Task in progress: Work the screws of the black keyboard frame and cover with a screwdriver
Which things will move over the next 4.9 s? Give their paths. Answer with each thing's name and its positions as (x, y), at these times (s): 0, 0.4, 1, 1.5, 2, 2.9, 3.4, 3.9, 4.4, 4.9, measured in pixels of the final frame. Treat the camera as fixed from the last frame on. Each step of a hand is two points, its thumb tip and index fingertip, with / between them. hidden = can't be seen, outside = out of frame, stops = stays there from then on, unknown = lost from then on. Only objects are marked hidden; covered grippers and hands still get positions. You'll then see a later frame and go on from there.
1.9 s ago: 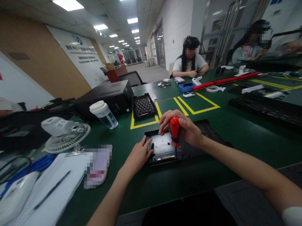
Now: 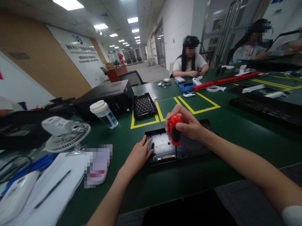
right hand: (177, 126)/(173, 119) (175, 130)/(177, 122) (172, 134)/(178, 122) (170, 131)/(179, 122) (167, 131)/(180, 123) (164, 127)/(167, 119) (173, 124)/(167, 120) (176, 122)/(166, 122) (178, 123)/(167, 119) (177, 126)/(168, 120)

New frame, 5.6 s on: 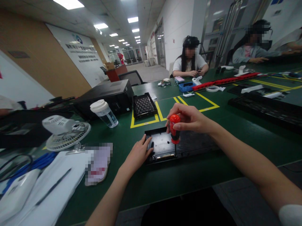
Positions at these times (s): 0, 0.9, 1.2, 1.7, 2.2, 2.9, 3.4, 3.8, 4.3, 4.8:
right hand: (174, 129)/(173, 119) (167, 128)/(178, 117) (164, 131)/(176, 119) (163, 125)/(177, 120) (163, 126)/(178, 124) (166, 124)/(169, 116) (169, 130)/(172, 123) (174, 120)/(173, 121) (178, 118)/(168, 124) (179, 119)/(169, 123)

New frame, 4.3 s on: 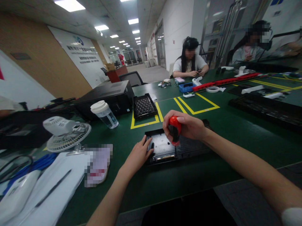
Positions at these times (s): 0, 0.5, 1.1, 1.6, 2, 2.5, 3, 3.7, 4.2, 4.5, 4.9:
right hand: (178, 119)/(168, 125) (179, 120)/(169, 124) (180, 123)/(171, 122) (180, 125)/(173, 121) (178, 126)/(176, 120) (176, 127)/(179, 120) (173, 130)/(180, 122) (169, 130)/(181, 121) (167, 129)/(181, 121) (166, 130)/(181, 122) (168, 125)/(183, 121)

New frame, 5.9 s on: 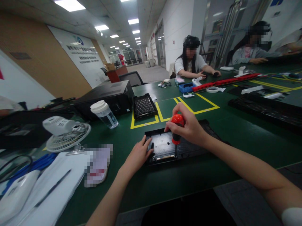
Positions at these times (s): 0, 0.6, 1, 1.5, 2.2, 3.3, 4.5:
right hand: (167, 125)/(175, 118) (165, 123)/(160, 113) (168, 126)/(163, 118) (169, 121)/(169, 119) (178, 114)/(168, 119) (178, 121)/(168, 123) (176, 125)/(175, 121)

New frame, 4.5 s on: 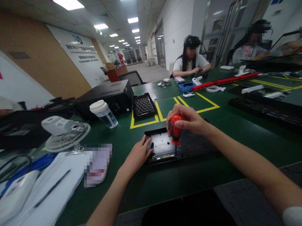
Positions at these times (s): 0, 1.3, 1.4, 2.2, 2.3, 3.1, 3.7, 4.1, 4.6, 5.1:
right hand: (176, 125)/(175, 121) (169, 128)/(178, 121) (168, 128)/(179, 121) (165, 125)/(178, 121) (165, 125)/(179, 122) (165, 124)/(173, 122) (165, 123)/(160, 109) (167, 128)/(163, 117) (175, 120)/(171, 120) (179, 113)/(169, 118)

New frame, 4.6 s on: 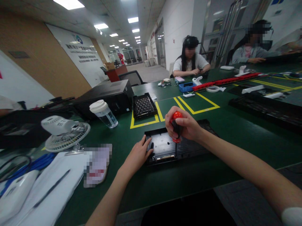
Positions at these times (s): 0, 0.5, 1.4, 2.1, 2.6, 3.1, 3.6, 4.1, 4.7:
right hand: (176, 121)/(172, 120) (179, 113)/(169, 118) (181, 117)/(171, 121) (181, 121)/(171, 121) (180, 122)/(173, 118) (179, 124)/(175, 118) (178, 125)/(178, 119) (173, 130)/(179, 119) (169, 128)/(178, 119)

